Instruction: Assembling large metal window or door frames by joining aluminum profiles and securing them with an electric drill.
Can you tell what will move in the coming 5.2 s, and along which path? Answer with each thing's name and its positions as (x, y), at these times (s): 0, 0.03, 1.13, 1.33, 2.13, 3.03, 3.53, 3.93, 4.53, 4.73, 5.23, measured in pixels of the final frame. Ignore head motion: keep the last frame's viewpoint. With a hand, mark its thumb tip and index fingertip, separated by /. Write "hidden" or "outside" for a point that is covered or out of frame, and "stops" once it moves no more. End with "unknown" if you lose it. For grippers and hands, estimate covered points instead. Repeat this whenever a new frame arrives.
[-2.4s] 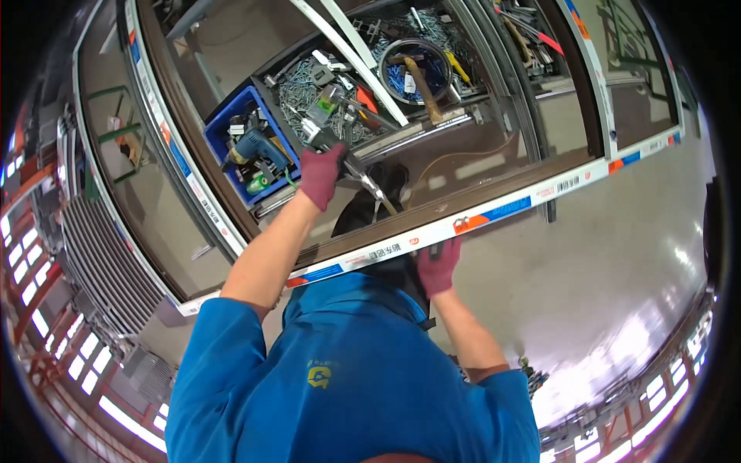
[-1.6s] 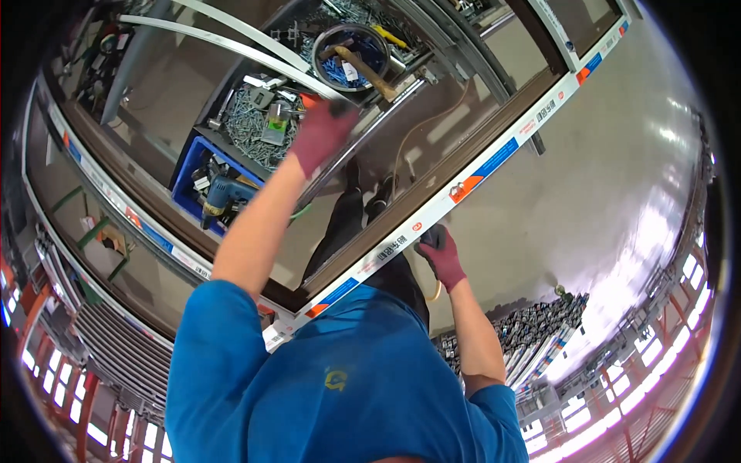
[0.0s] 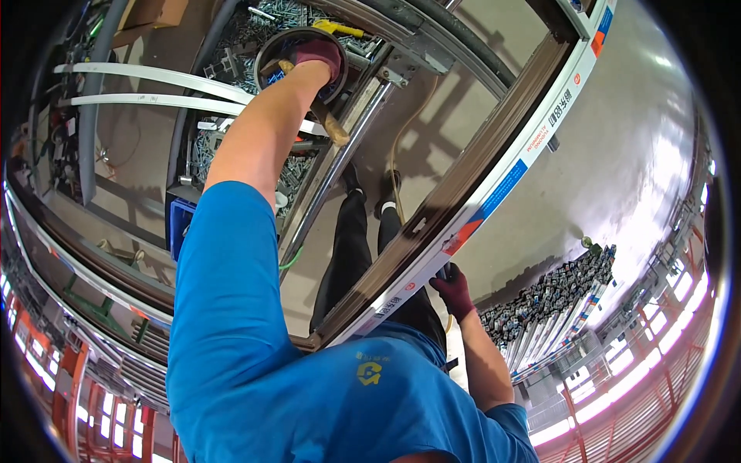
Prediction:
pneumatic screwdriver with hose: (446, 273) (446, 273) (456, 260) (472, 292) (440, 387) (396, 369) (373, 358) (370, 361) stops
blue screw: hidden hidden hidden (233, 240) (375, 417) (341, 365) (329, 359) (328, 367) stops
left hand: (331, 54)/(327, 55) (330, 56)/(326, 56) (270, 87)/(269, 77) (253, 257)/(262, 223) (385, 421)/(389, 405) (307, 379)/(303, 366) (318, 327)/(284, 311) (296, 316)/(277, 300) (279, 307)/(272, 291) (279, 308)/(270, 294) (290, 313)/(268, 295)
right hand: (431, 281)/(438, 272) (431, 281)/(438, 272) (454, 295)/(457, 271) (473, 323)/(472, 298) (453, 398)/(447, 380) (404, 382)/(404, 361) (383, 371)/(386, 345) (380, 373)/(382, 350) (378, 374)/(380, 349) stops

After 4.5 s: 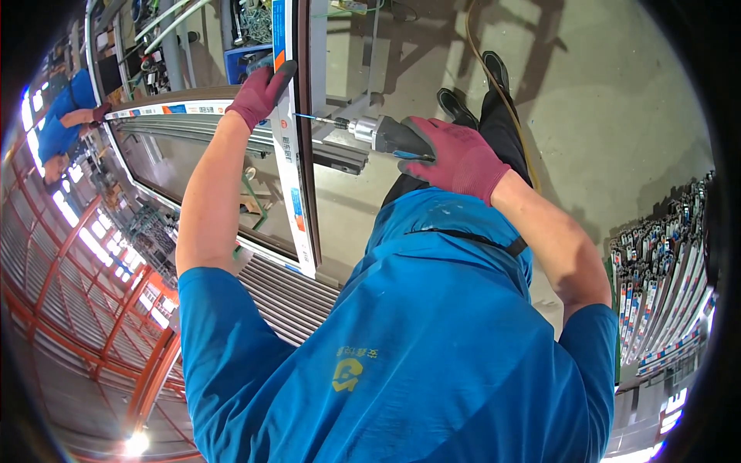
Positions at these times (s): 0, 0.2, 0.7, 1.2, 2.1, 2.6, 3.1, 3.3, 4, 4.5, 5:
pneumatic screwdriver with hose: (391, 137) (391, 136) (382, 136) (373, 129) (414, 134) (408, 142) (418, 127) (415, 123) (414, 105) (402, 106) (391, 105)
left hand: (279, 79)/(277, 69) (279, 78)/(275, 73) (286, 77)/(276, 78) (280, 82)/(283, 66) (250, 108)/(258, 94) (297, 124)/(299, 106) (331, 103)/(335, 91) (330, 99)/(332, 87) (284, 113)/(280, 110) (265, 100)/(280, 99) (263, 97)/(283, 98)
right hand: (411, 167)/(414, 123) (411, 169)/(413, 123) (401, 169)/(405, 122) (391, 158)/(390, 112) (427, 175)/(423, 121) (419, 180)/(410, 127) (422, 161)/(424, 115) (418, 156)/(421, 110) (421, 132)/(415, 86) (404, 132)/(401, 88) (392, 134)/(391, 88)

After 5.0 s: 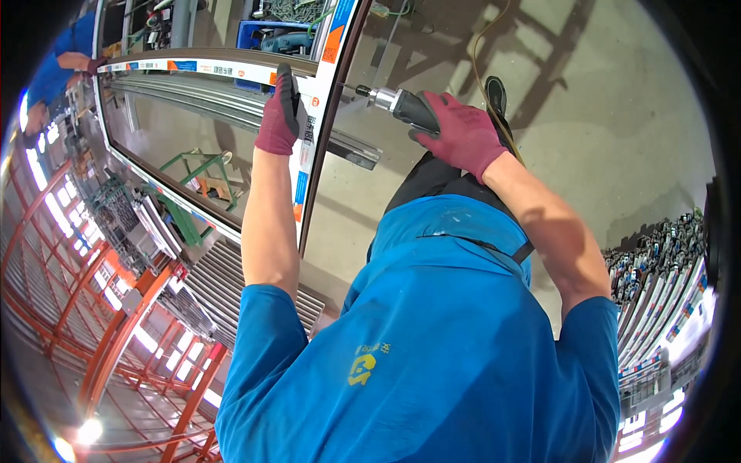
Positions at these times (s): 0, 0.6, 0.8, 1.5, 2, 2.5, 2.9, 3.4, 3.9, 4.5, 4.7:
pneumatic screwdriver with hose: (409, 109) (468, 59) (443, 12) (334, 12) (311, 4) (311, 4) (311, 4) (311, 4) (311, 4) hidden hidden
large aluminum window frame: (203, 32) (182, 29) (198, 13) outside outside outside outside outside outside outside (168, 11)
short white aluminum strip: hidden (281, 186) (281, 186) (284, 210) (274, 43) outside outside outside outside stops
long white aluminum strip: hidden hidden hidden outside outside outside outside outside outside (225, 30) (235, 68)
left hand: (282, 72)/(301, 79) (314, 124)/(302, 120) (310, 122)/(317, 124) (302, 145)/(300, 146) (344, 10)/outside outside outside outside outside (261, 210)/(243, 227) (275, 236)/(272, 251)
right hand: (419, 137)/(426, 93) (475, 76)/(482, 65) (434, 6)/(434, 8) outside/(315, 3) (443, 1)/(440, 13) unknown

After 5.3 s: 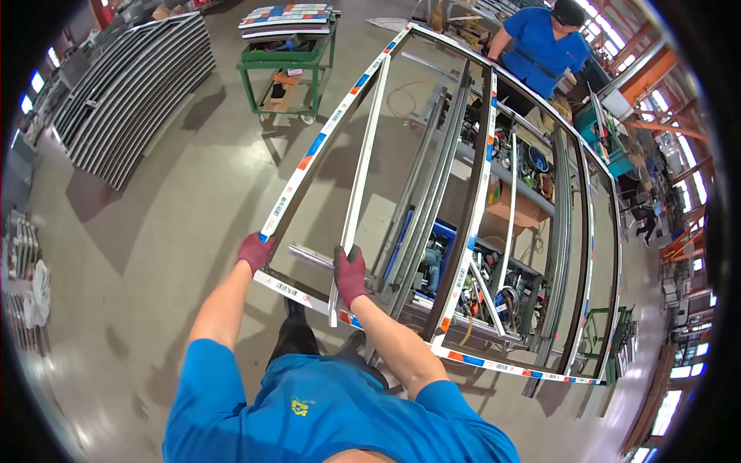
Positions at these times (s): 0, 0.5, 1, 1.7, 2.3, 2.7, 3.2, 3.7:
large aluminum window frame: (509, 208) (504, 196) (507, 189) (506, 195) (501, 205) (503, 211) stops
long white aluminum strip: (364, 168) (366, 164) (372, 157) (368, 140) (355, 130) (353, 127) (352, 131) (348, 139)
left hand: (275, 239)/(267, 240) (284, 247)/(280, 245) (284, 249)/(281, 246) (296, 249)/(287, 234) (291, 244)/(284, 231) stops
right hand: (339, 249)/(344, 252) (310, 210)/(316, 217) (305, 201)/(316, 207) (299, 203)/(315, 206) (289, 204)/(312, 198) (283, 226)/(298, 217) (324, 272)/(337, 266) (335, 304)/(349, 291)

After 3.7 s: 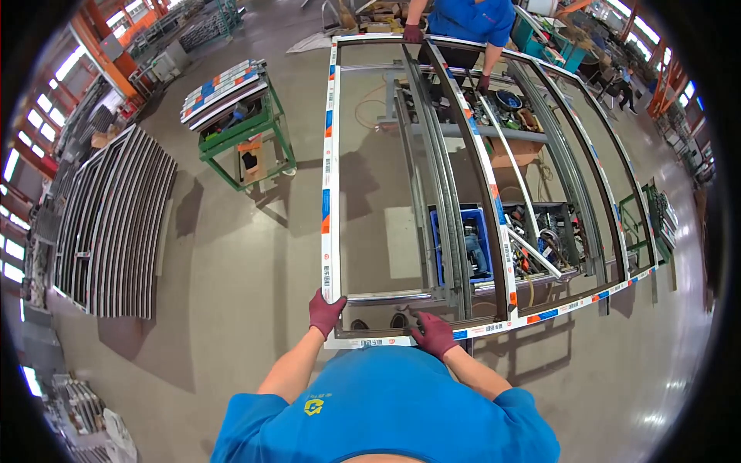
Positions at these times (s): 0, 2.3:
large aluminum window frame: (504, 174) (473, 145)
long white aluminum strip: (336, 174) (335, 139)
left hand: (345, 299)/(332, 293) (340, 192)/(327, 195)
right hand: (412, 332)/(417, 313) (412, 299)/(417, 290)

